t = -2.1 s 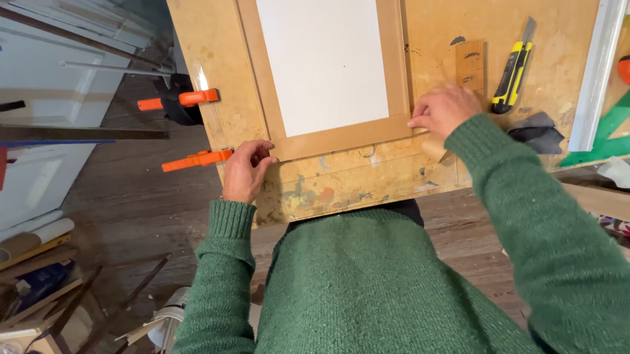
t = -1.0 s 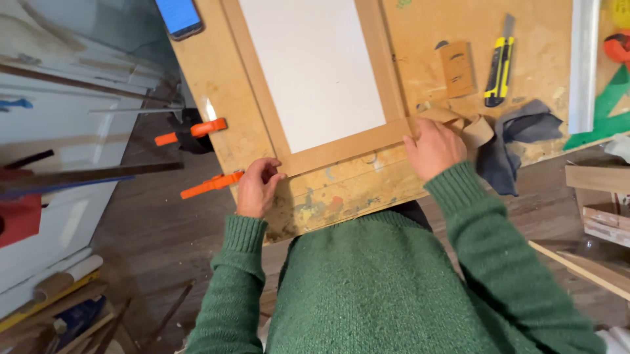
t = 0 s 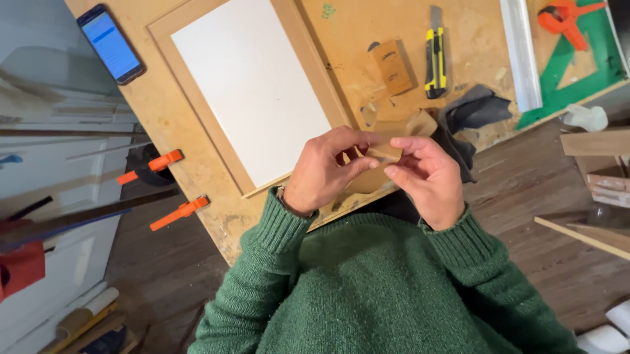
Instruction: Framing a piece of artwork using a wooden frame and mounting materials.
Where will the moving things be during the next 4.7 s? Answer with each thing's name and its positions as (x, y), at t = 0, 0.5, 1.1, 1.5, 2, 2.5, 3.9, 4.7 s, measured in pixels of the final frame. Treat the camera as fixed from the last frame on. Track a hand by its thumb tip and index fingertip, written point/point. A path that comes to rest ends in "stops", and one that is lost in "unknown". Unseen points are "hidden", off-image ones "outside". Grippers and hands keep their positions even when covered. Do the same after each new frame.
strip of brown paper tape: (382, 150) (397, 167) (402, 176) (412, 176) (400, 165) (386, 181) (339, 215) (364, 187)
yellow and black utility knife: (435, 58) (435, 58) (435, 58) (435, 58) (435, 58) (461, 39) (399, 223) (413, 221)
left hand: (376, 165)/(377, 137) (389, 174)/(388, 158) (398, 181)/(399, 173) (403, 184)/(408, 176) (383, 178)/(382, 171) (379, 165)/(379, 167) (371, 200)/(377, 189) (376, 202)/(371, 189)
right hand: (390, 171)/(395, 144) (399, 171)/(402, 156) (410, 180)/(416, 174) (421, 179)/(428, 176) (460, 95)/(469, 89) (445, 57)/(456, 40) (385, 234)/(382, 222) (403, 235)/(395, 219)

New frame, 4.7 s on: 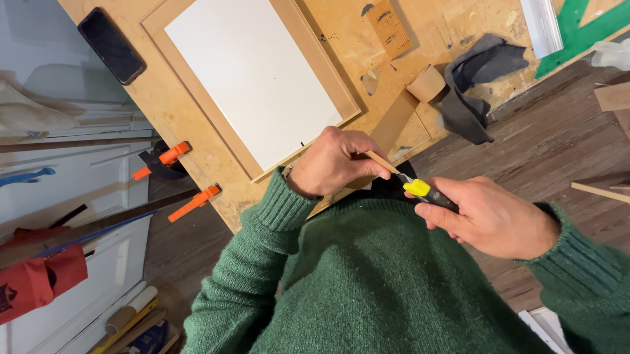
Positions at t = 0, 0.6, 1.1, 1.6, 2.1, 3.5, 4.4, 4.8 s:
roll of brown paper tape: (427, 85) (427, 85) (427, 85) (427, 85) (413, 98) hidden hidden hidden
strip of brown paper tape: (372, 162) (377, 167) (379, 168) (354, 178) (403, 131) (363, 133) (347, 195) (343, 179)
yellow and black utility knife: (425, 192) (430, 196) (432, 184) (470, 84) (418, 91) outside stops
left hand: (386, 177)/(380, 163) (388, 180)/(384, 168) (386, 180)/(385, 172) (383, 170)/(388, 159) (412, 139)/(418, 125) (295, 126)/(293, 128) (284, 228)/(282, 226) (290, 211)/(283, 211)
right hand: (416, 209)/(408, 193) (417, 215)/(418, 202) (422, 207)/(410, 189) (448, 106)/(463, 91) (409, 111)/(417, 81) (401, 135)/(397, 117) (416, 155)/(408, 155) (396, 147)/(407, 144)

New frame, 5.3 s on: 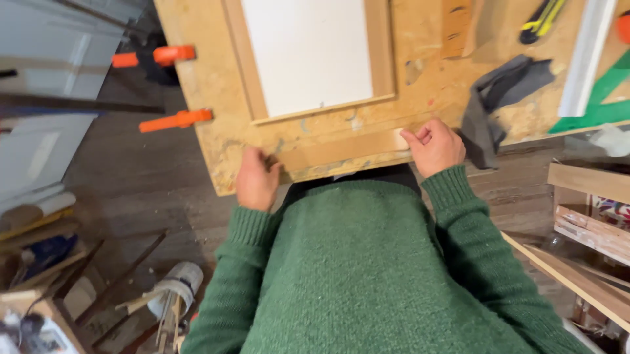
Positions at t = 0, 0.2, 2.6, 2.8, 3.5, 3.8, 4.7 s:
strip of brown paper tape: (340, 150) (345, 150) (374, 135) (370, 139) (363, 141) (356, 146) (346, 146)
black foam brush with wooden handle: hidden hidden hidden (471, 114) (342, 159) (395, 150) (380, 139)
left hand: (277, 163)/(263, 161) (274, 154)/(264, 171) (312, 159)/(307, 150) (303, 171)/(301, 159) (298, 159)/(291, 164) stops
right hand: (407, 133)/(427, 138) (542, 73)/(556, 88) unknown

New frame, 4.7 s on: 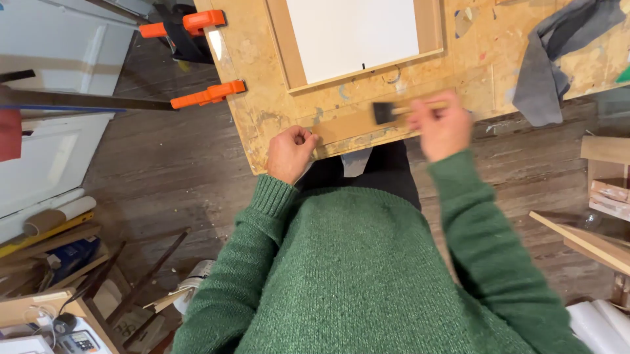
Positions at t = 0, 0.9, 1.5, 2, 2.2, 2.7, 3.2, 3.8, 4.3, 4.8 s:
strip of brown paper tape: (366, 121) (385, 116) (384, 117) (384, 115) (383, 115) (348, 125) (400, 50) (502, 57) (498, 93) (481, 101)
black foam brush with wooden handle: (402, 110) (490, 95) (481, 98) (450, 110) (512, 94) (405, 79) (458, 85) (543, 95) (555, 133) (532, 142)
left hand: (315, 137)/(308, 143) (316, 137)/(308, 142) (315, 136)/(309, 143) (315, 135)/(309, 141) (316, 135)/(309, 139) (337, 137)/(330, 139) (381, 129)/(377, 83) (354, 129)/(353, 122) (345, 120)/(364, 98) (349, 133)/(361, 121)
right hand: (417, 102)/(426, 104) (500, 89)/(510, 93) (491, 93)/(497, 99) (467, 104)/(474, 109) (529, 80)/(533, 85) (356, 124)/(349, 118) (437, 15)/(439, 2) (568, 39)/(579, 64) outside/(618, 126) (608, 91)/(602, 118)

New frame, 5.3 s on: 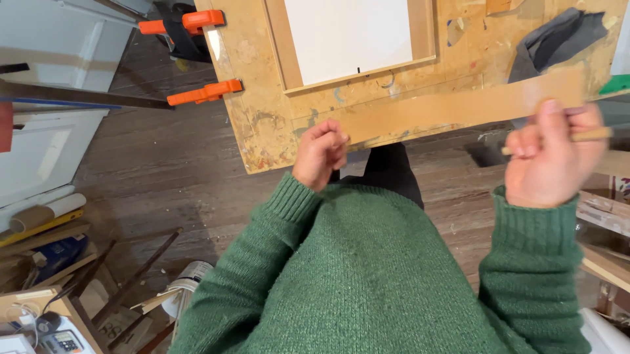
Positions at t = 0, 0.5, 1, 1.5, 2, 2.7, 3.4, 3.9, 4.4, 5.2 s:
strip of brown paper tape: (453, 109) (381, 120) (376, 122) (374, 122) (369, 123) (373, 121) (368, 123) (370, 120) (373, 120) (404, 102)
black foam brush with wooden handle: (512, 149) (461, 154) (398, 143) (423, 124) (413, 114) (376, 120) (368, 116) (463, 113) outside hidden
left hand: (341, 137)/(340, 136) (313, 144)/(313, 146) (306, 142)/(305, 145) (304, 144)/(302, 145) (305, 143)/(303, 144) (305, 143)/(303, 145) (306, 143)/(304, 144) (305, 142)/(303, 142) (311, 141)/(309, 141) (359, 126)/(357, 128)
right hand: (550, 103)/(555, 116) (472, 112)/(468, 112) (419, 121)/(404, 135) (432, 117)/(437, 118) (428, 107)/(435, 108) (388, 114)/(394, 114) (380, 113)/(384, 113) (489, 106)/(496, 108) outside outside

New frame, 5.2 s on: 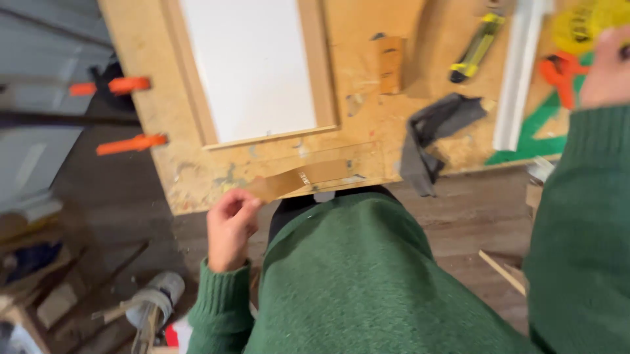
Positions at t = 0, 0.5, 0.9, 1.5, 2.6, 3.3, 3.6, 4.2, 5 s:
strip of brown paper tape: (300, 178) (265, 184) (252, 191) (270, 200) (272, 147) (280, 137) stops
left hand: (254, 200)/(252, 201) (246, 184)/(247, 191) (234, 196)/(227, 196) (242, 212)/(241, 209) (174, 159)/(165, 161) (205, 150)/(202, 149) (205, 150)/(200, 149) stops
right hand: (606, 44)/(610, 42) (273, 193)/(275, 185) (275, 193)/(274, 197) (285, 200)/(292, 193) (366, 157)/(369, 149) (350, 123)/(354, 122) (353, 121)/(356, 119) stops

